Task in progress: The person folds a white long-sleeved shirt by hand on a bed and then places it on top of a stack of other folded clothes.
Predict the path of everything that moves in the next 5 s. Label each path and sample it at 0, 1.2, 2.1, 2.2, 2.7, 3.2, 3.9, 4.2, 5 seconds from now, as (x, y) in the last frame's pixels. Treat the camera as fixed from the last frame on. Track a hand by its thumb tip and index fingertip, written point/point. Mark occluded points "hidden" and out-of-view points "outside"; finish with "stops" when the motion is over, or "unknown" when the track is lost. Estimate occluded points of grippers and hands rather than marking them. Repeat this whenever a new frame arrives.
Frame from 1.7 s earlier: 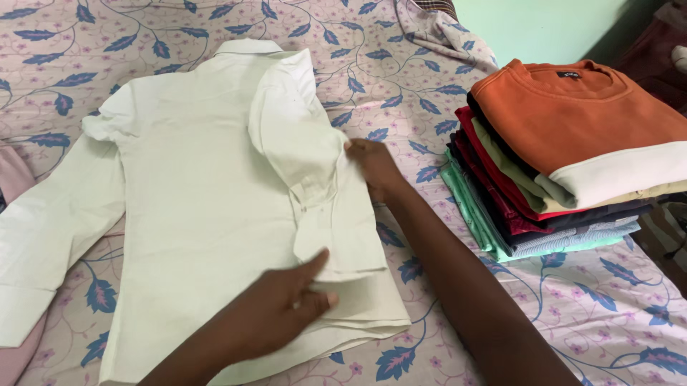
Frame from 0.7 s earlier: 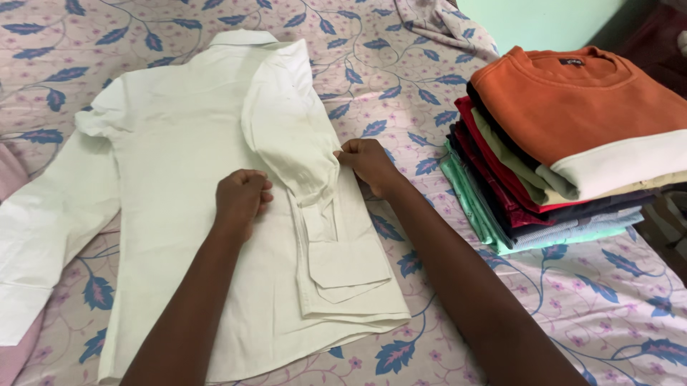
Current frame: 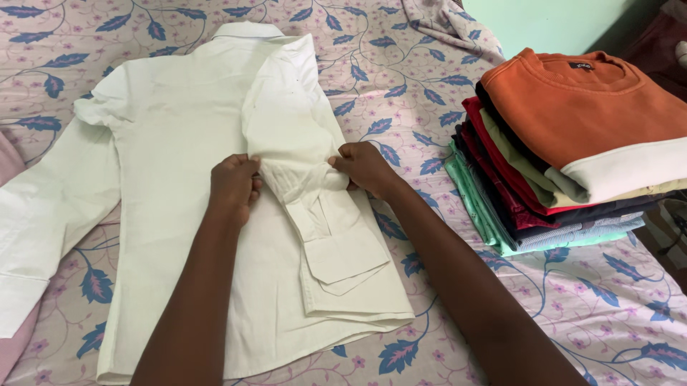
left hand: (260, 157)/(261, 161) (261, 156)/(262, 171) (261, 157)/(258, 149) (262, 158)/(255, 149) (261, 157)/(266, 163) (251, 155)/(243, 147) (359, 222)/(344, 183) (357, 220)/(341, 183) (343, 319)/(342, 267)
right hand: (329, 160)/(338, 172) (331, 225)/(336, 188) (330, 239)/(326, 229) (331, 241)/(329, 232) (325, 237)/(336, 232) (326, 239)/(335, 234) (353, 131)/(349, 135) (329, 129)/(328, 112) (363, 273)/(356, 234)

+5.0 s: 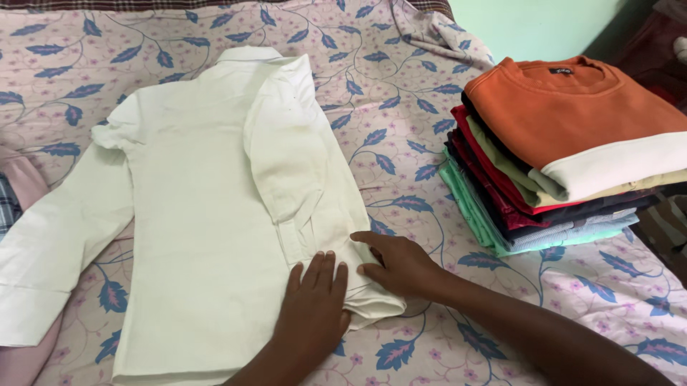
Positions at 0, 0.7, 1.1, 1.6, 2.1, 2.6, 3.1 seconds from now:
left hand: (344, 317)/(342, 267) (354, 318)/(349, 272) (371, 331)/(366, 289) (299, 262)/(279, 212) (293, 258)/(277, 223) (110, 204)/(37, 189) (47, 247)/outside
right hand: (360, 271)/(353, 235) (379, 291)/(361, 272) (341, 282)/(328, 246) (306, 217)/(305, 172) (288, 208)/(293, 177) (288, 204)/(292, 175) (290, 201)/(295, 177)

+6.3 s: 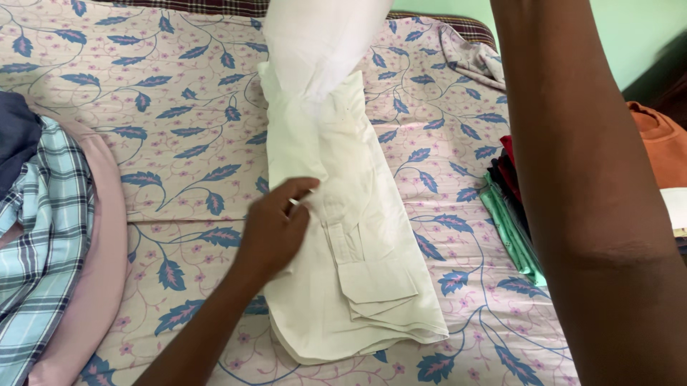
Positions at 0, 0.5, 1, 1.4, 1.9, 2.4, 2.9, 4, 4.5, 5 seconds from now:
left hand: (303, 211)/(314, 184) (374, 335)/(374, 303) (348, 261)/(333, 220) (349, 264)/(335, 225) (357, 274)/(351, 237) (342, 245)/(322, 193) (334, 255)/(329, 221) (286, 216)/(288, 196) (294, 160)/(276, 148) (294, 171)/(275, 138)

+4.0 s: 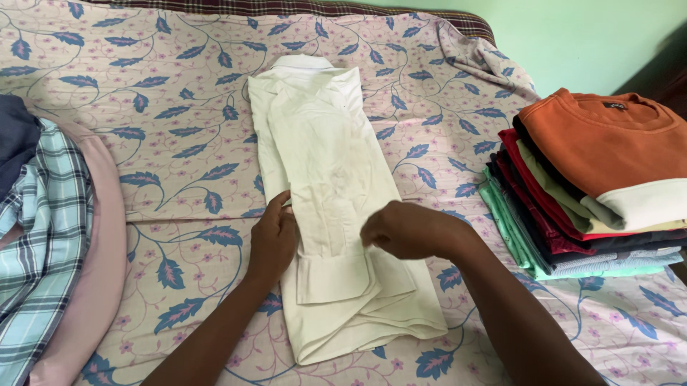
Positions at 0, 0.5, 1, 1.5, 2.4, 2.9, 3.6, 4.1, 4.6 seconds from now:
white long-sleeved shirt: (333, 202) (337, 199) (335, 194) (333, 196) (336, 191) (330, 189) (326, 197) (326, 189) (322, 199)
left hand: (288, 214)/(290, 195) (296, 159)/(277, 147) (296, 170)/(277, 136) (302, 174)/(284, 141) (312, 240)/(276, 204) (305, 218)/(292, 181) (365, 288)/(362, 245) (364, 283)/(360, 241) (360, 283)/(359, 239)
right hand: (374, 244)/(366, 246) (324, 140)/(321, 118) (333, 118)/(332, 108) (321, 143)/(329, 113) (350, 281)/(336, 240) (369, 247)/(361, 207) (331, 172)/(334, 144) (309, 175)/(310, 147) (322, 157)/(326, 138)

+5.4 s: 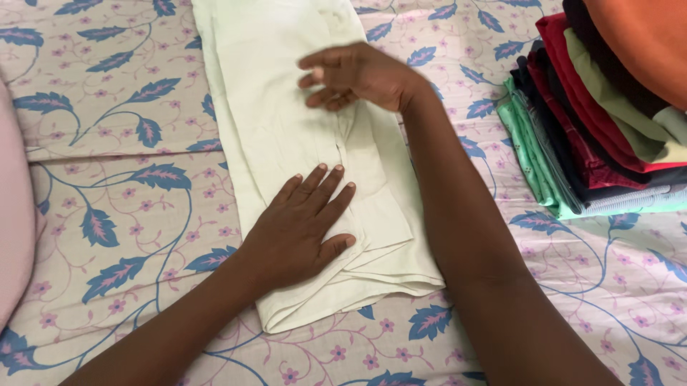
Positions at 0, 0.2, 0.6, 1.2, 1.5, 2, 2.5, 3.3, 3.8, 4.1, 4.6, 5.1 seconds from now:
white long-sleeved shirt: (306, 134) (306, 135) (309, 131) (310, 130) (310, 131) (302, 133) (309, 133) (322, 168) (304, 129) (301, 120) stops
left hand: (351, 238)/(349, 186) (352, 241)/(349, 188) (354, 241)/(352, 187) (355, 237)/(353, 185) (355, 237)/(352, 184) (251, 221)/(278, 173) (267, 274)/(291, 186) (303, 280)/(326, 265) (267, 177)/(268, 155) (258, 163)/(258, 142) (254, 163)/(243, 131) (298, 179)/(281, 129)
right hand: (327, 68)/(313, 56) (354, 24)/outside (301, 85)/(312, 37) (346, 23)/(348, 4) (320, 70)/(321, 46) (422, 165)/(401, 125) (399, 230)/(384, 154) (449, 270)/(406, 257) (371, 151)/(360, 145) (366, 128)/(359, 121) (373, 124)/(377, 93) (331, 175)/(324, 134)

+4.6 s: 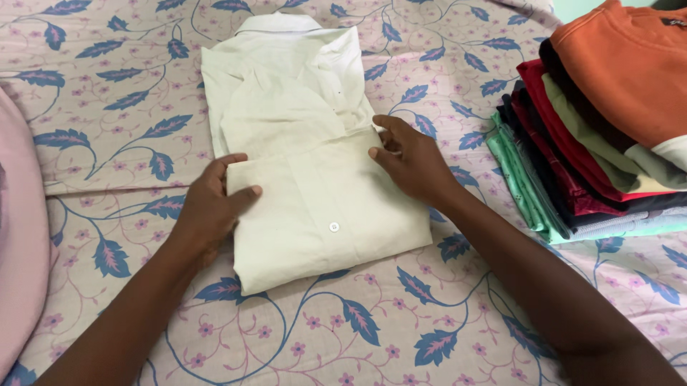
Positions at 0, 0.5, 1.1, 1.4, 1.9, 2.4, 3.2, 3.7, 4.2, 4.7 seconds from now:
left hand: (260, 191)/(249, 162) (302, 206)/(286, 160) (352, 299)/(347, 215) (354, 299)/(348, 214) (339, 250)/(332, 193) (311, 221)/(292, 173) (298, 211)/(269, 168) unknown
right hand: (370, 154)/(373, 126) (331, 202)/(324, 163) (334, 194)/(327, 159) (334, 194)/(327, 160) (333, 193)/(322, 161) (330, 195)/(322, 160) stops

